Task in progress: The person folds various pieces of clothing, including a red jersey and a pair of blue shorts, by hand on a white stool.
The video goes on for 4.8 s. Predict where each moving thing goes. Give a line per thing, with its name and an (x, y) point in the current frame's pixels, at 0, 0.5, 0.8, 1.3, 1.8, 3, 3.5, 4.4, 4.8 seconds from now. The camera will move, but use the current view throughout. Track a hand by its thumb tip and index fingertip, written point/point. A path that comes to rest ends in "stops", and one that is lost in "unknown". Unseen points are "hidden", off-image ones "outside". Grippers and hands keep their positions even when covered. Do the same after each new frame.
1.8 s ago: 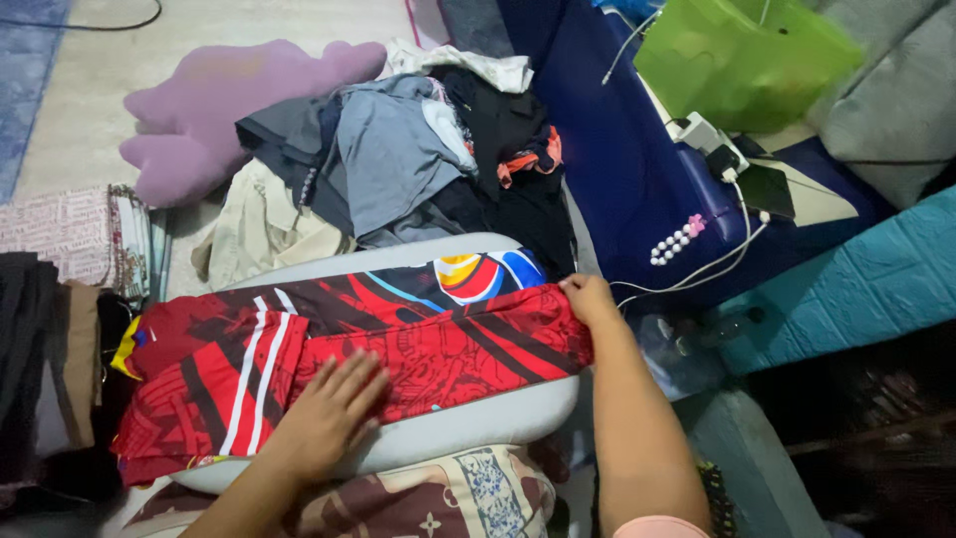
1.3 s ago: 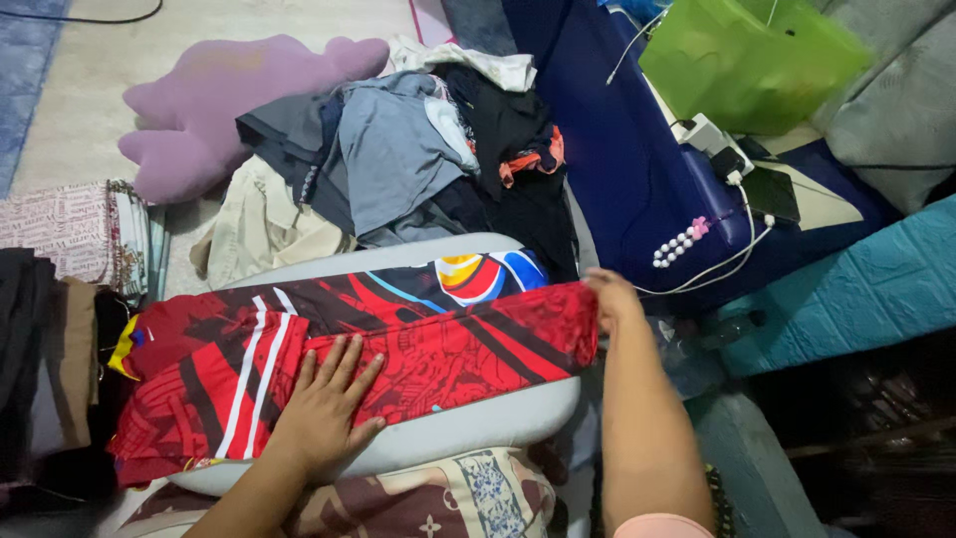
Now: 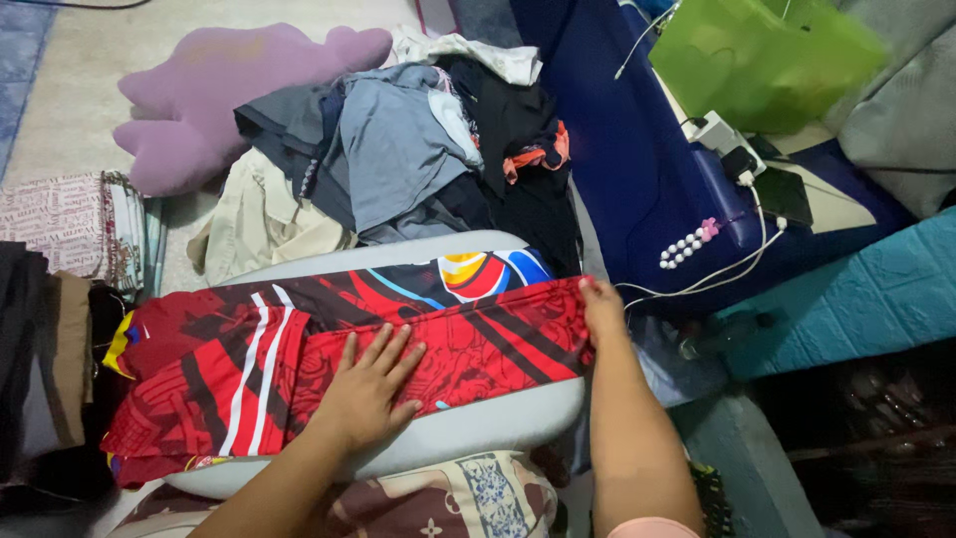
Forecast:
left hand: (418, 405)/(424, 342) (425, 409)/(423, 339) (445, 399)/(431, 329) (468, 385)/(443, 310) (468, 451)/(462, 364) (418, 408)/(416, 362) (528, 426)/(521, 354) (563, 431)/(544, 346) (502, 439)/(475, 361)
right hand: (583, 278)/(582, 280) (582, 285)/(572, 290) (585, 281)/(602, 290) (482, 314)/(497, 300) (494, 348)/(522, 312) (553, 341)/(561, 308) (568, 296)/(553, 298) (594, 278)/(584, 269) (606, 285)/(621, 262)

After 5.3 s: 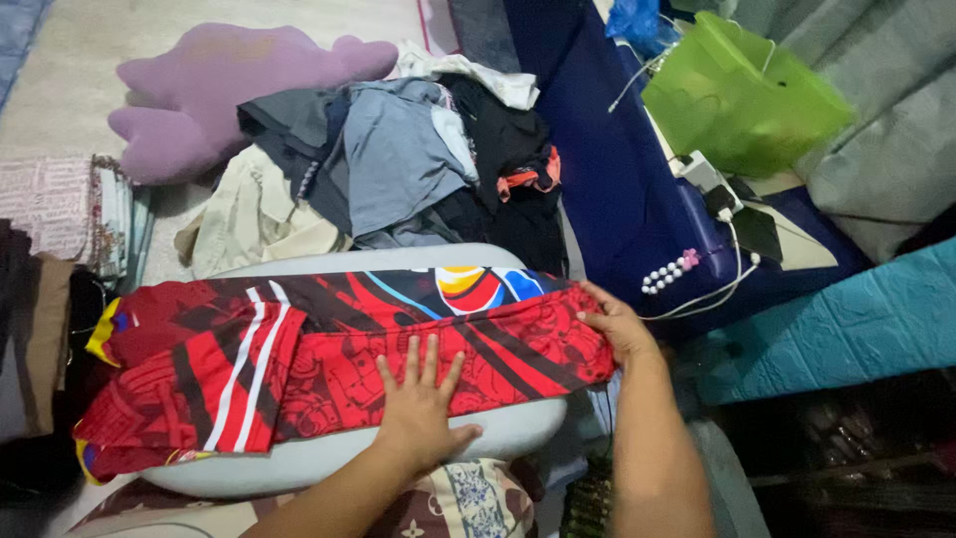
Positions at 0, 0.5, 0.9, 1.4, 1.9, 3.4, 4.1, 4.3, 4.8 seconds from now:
red printed jersey: (347, 356) (317, 351) (287, 360) (290, 361) (289, 358) (375, 347) (371, 349) (372, 339) (367, 339)
left hand: (478, 433)/(458, 349) (408, 354)/(421, 337) (364, 375)/(320, 317) (350, 392)/(345, 333) (342, 381)/(332, 327) (396, 470)/(404, 403) (260, 376)/(241, 374) (253, 369)/(236, 370) (234, 379)/(232, 355)
right hand: (579, 318)/(579, 286) (463, 312)/(460, 238) (425, 327)/(445, 287) (407, 292)/(402, 274) (378, 289)/(380, 266) (548, 352)/(552, 318) (376, 295)/(382, 292) (386, 287)/(392, 285) (393, 293)/(394, 259)

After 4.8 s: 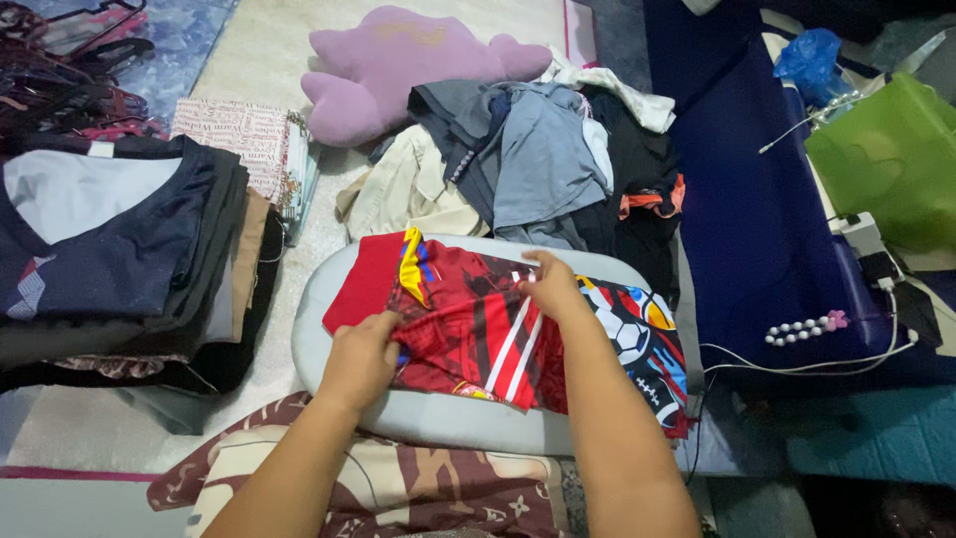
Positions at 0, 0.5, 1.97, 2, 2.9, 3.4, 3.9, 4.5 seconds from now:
left hand: (394, 341)/(397, 319) (386, 337)/(386, 323) (382, 332)/(385, 312) (394, 331)/(397, 317) (420, 324)/(414, 306) (409, 311)/(405, 308) (472, 381)/(468, 318) (535, 417)/(535, 341)
right hand: (519, 289)/(525, 257) (515, 284)/(527, 257) (480, 345)/(505, 301) (480, 345)/(506, 301) (522, 280)/(528, 280) (547, 261)/(548, 261) (475, 310)/(497, 271) (633, 344)/(663, 331)

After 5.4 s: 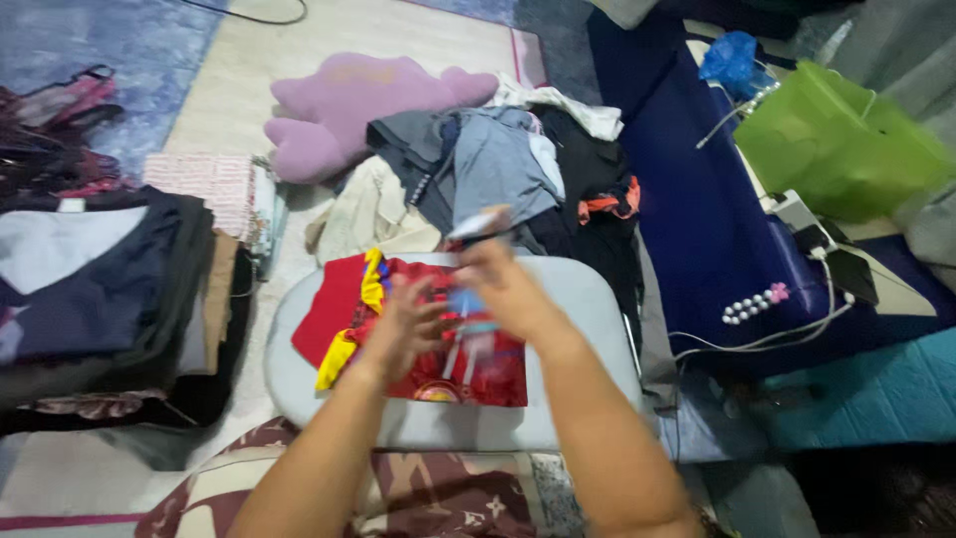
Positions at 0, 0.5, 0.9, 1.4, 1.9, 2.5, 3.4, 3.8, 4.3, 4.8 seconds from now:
red printed jersey: (426, 329) (408, 325) (415, 325) (420, 329) (409, 329) (417, 330) (478, 272) (456, 326) (448, 357) (449, 351)
left hand: (399, 284)/(432, 284) (366, 307)/(362, 259) (382, 296)/(388, 275) (396, 291)/(376, 263) (388, 280)/(356, 250) (406, 333)/(370, 291) (378, 252)/(442, 257) (404, 361)/(390, 305) (402, 307)/(398, 302) (398, 275)/(395, 270)
right hand: (470, 277)/(470, 259) (457, 346)/(473, 314) (465, 319)/(473, 290) (468, 300)/(494, 271) (438, 315)/(469, 287) (484, 320)/(522, 305) (473, 343)/(441, 300) (438, 412)/(459, 355) (508, 318)/(532, 294) (490, 319)/(511, 287)

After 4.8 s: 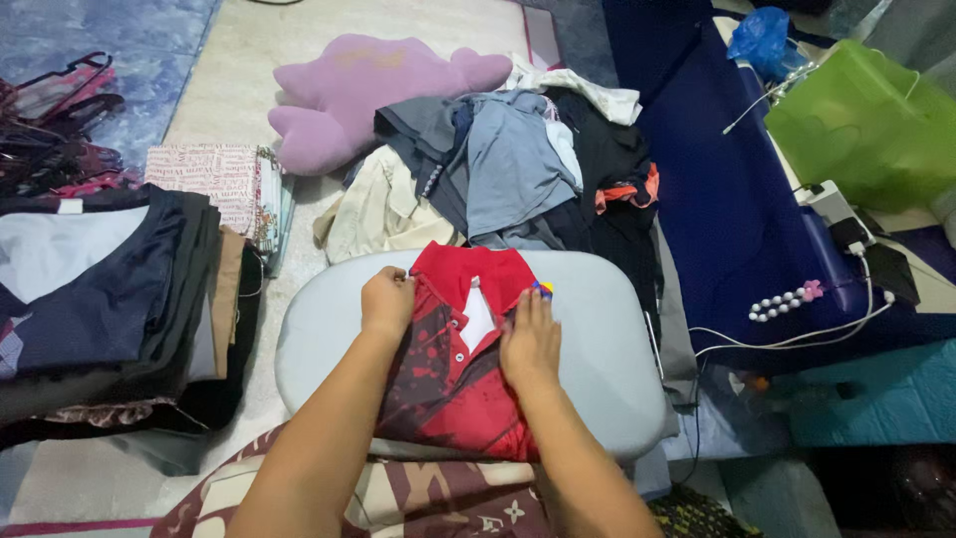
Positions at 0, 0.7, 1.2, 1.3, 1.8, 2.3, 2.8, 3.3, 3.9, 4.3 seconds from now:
red printed jersey: (463, 356) (462, 356) (467, 352) (473, 349) (471, 343) (141, 265) (153, 294) (102, 259) stops
left hand: (409, 280)/(405, 274) (401, 262)/(406, 246) (434, 350)/(400, 307) (423, 355)/(385, 327) (418, 362)/(422, 313) (1, 261)/outside (177, 309)/(92, 252) (272, 297)/(206, 234) (478, 359)/(450, 305) (474, 360)/(450, 306)
right hand: (506, 324)/(528, 290) (484, 337)/(526, 296) (500, 350)/(541, 310) (505, 357)/(549, 313) (479, 354)/(486, 295) (175, 300)/(177, 214) (225, 386)/(226, 319) (462, 352)/(480, 301) (509, 344)/(535, 306) (521, 300)/(552, 270)

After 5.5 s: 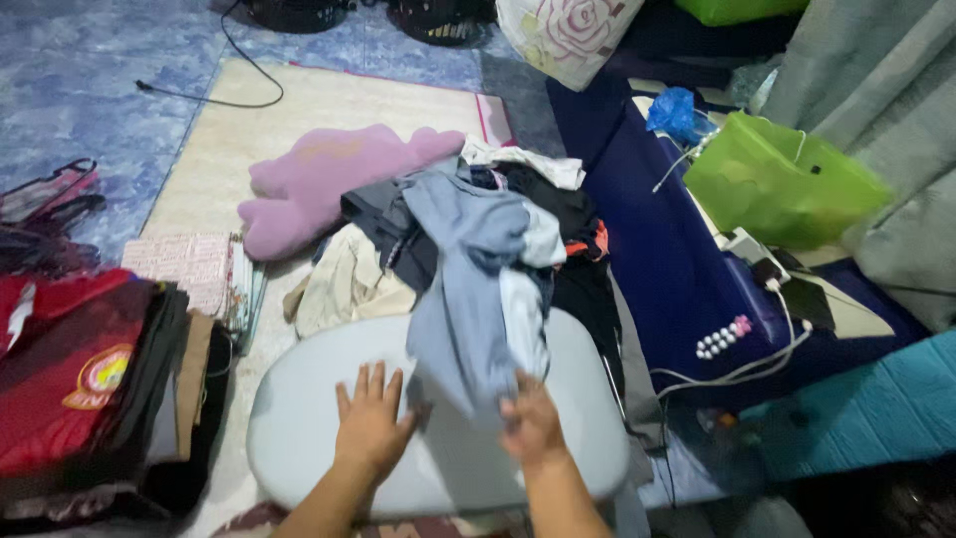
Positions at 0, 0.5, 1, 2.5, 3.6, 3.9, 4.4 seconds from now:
blue shorts: (478, 284) (435, 411) (376, 435) (355, 461) (356, 480) (357, 491) (351, 494)
left hand: (417, 424)/(393, 378) (363, 499)/(372, 448) (412, 463)/(371, 418) (367, 462)/(377, 440) (399, 530)/(390, 488) (384, 521)/(402, 477) (378, 521)/(398, 483)
right hand: (507, 406)/(502, 366) outside (486, 447)/(500, 406) (440, 478)/(443, 419) (443, 508)/(440, 490) (458, 488)/(446, 464) (443, 493)/(442, 469)

